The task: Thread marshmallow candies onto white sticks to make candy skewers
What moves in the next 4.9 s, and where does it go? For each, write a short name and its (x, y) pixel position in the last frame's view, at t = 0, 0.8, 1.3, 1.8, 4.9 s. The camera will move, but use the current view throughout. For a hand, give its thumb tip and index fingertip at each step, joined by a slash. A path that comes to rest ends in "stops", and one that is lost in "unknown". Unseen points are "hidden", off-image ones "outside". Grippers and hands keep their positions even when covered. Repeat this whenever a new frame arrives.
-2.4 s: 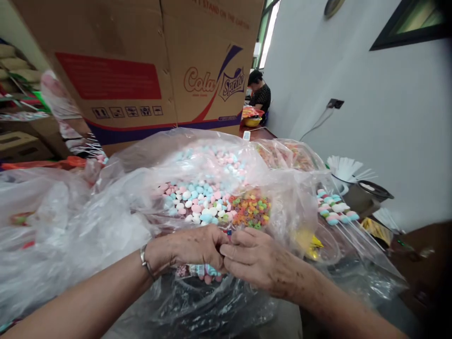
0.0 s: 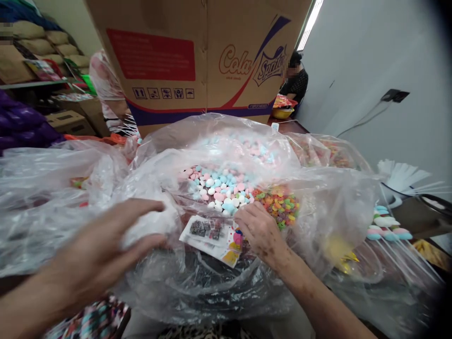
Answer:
marshmallow skewer with white end: hidden hidden hidden (390, 226) (245, 250)
printed clear candy wrapper: (212, 238) (244, 241) (240, 232) (238, 233) (221, 256)
left hand: (161, 237)/(161, 210) (250, 226)/(240, 240) (231, 228)/(232, 237) (233, 227)/(236, 236) (247, 272)/(249, 263)
right hand: (237, 217)/(236, 226) (274, 220)/(281, 243) (445, 229)/(421, 226) (445, 250)/(421, 250) (291, 245)/(287, 255)

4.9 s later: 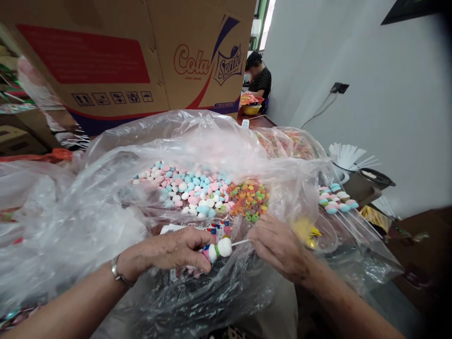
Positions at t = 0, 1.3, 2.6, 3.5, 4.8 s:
marshmallow skewer with white end: (215, 251) (212, 254) (215, 241) (211, 243) (210, 238)
printed clear candy wrapper: (191, 263) (196, 261) (197, 245) (194, 243) (193, 240)
left hand: (216, 274)/(222, 263) (213, 281)/(216, 259) (215, 268)/(214, 243) (199, 253)/(201, 242) (200, 251)/(200, 241)
right hand: (256, 237)/(254, 246) (251, 242)/(252, 257) (254, 235)/(256, 250) (251, 243)/(254, 257) (250, 236)/(257, 255)

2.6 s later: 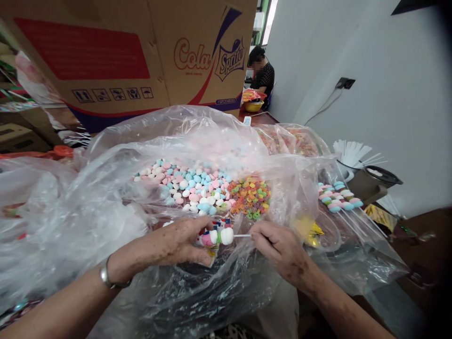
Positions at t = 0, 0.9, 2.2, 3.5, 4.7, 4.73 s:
marshmallow skewer with white end: (215, 238) (211, 240) (210, 235) (200, 253) (196, 254) (196, 254)
printed clear candy wrapper: (198, 242) (194, 240) (194, 237) (192, 256) stops
left hand: (215, 265)/(215, 241) (200, 250)/(201, 240) (201, 248)/(200, 238) (208, 276)/(205, 260) (208, 279)/(202, 261) (209, 280)/(202, 261)
right hand: (255, 233)/(257, 248) (251, 240)/(255, 254) (251, 233)/(258, 253) (228, 243)/(232, 259) (227, 244)/(227, 256) (226, 243)/(227, 256)

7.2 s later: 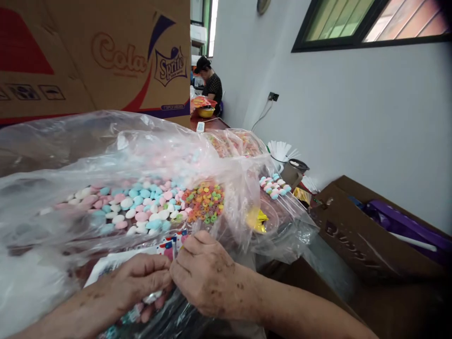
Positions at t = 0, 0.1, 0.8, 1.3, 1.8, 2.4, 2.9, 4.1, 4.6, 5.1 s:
marshmallow skewer with white end: (148, 301) (166, 276) (159, 261) (164, 260) (170, 298) (141, 295) outside (81, 330) hidden hidden
printed clear candy wrapper: (145, 304) (164, 278) (157, 264) (163, 263) (168, 302) (142, 300) outside (80, 327) hidden hidden
gold twist tie: hidden hidden hidden hidden (211, 238) (151, 268) hidden hidden hidden hidden
right hand: (174, 278)/(179, 276) (177, 276)/(188, 278) (256, 215)/(249, 211) (261, 204)/(261, 213) (214, 234)/(207, 242) (158, 269)/(157, 287) (151, 321)/(158, 322) (109, 311)/(116, 321) (167, 242)/(168, 243) (160, 239)/(159, 247)

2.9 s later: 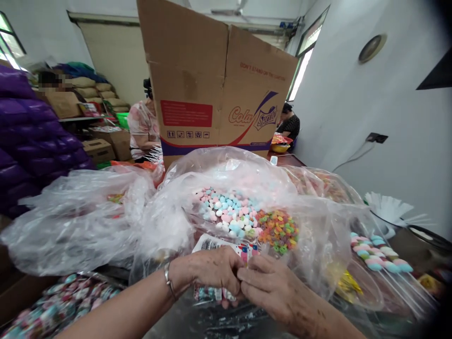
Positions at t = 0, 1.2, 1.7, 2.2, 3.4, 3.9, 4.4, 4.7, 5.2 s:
marshmallow skewer with white end: (213, 294) (220, 260) hidden hidden hidden hidden hidden hidden hidden
pink and blue marshmallow skewer: hidden hidden hidden hidden hidden (387, 255) (296, 264) (288, 270) (282, 267)
printed clear candy wrapper: (210, 294) (219, 259) hidden hidden hidden hidden hidden hidden hidden
printed clear candy wrapper: hidden hidden (220, 256) (219, 254) (265, 267) (257, 266) (244, 261) (241, 260) (242, 258)
left hand: (249, 304)/(242, 300) (237, 229)/(235, 231) unknown
right hand: (242, 290)/(244, 296) (227, 262)/(227, 271) (248, 244)/(248, 246) (239, 240)/(237, 246) (381, 255)/(365, 255) (435, 288)/(419, 289) (359, 291)/(346, 283) (350, 289)/(336, 283) (342, 281)/(332, 280)

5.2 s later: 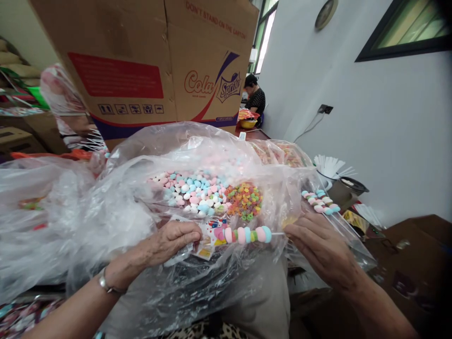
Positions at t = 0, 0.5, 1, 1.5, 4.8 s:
pink and blue marshmallow skewer: (244, 235) (225, 249) (207, 258) (209, 248) (218, 260)
printed clear candy wrapper: (206, 236) (208, 258) (203, 263) (208, 250) (218, 262)
left hand: (200, 234)/(195, 251) (218, 263)/(214, 270) (224, 239)/(222, 256) (220, 231)/(214, 249) (233, 251)/(220, 263)
right hand: (291, 234)/(284, 235) (265, 236)/(260, 241) (237, 227)/(235, 231) (239, 227)/(231, 226) unknown

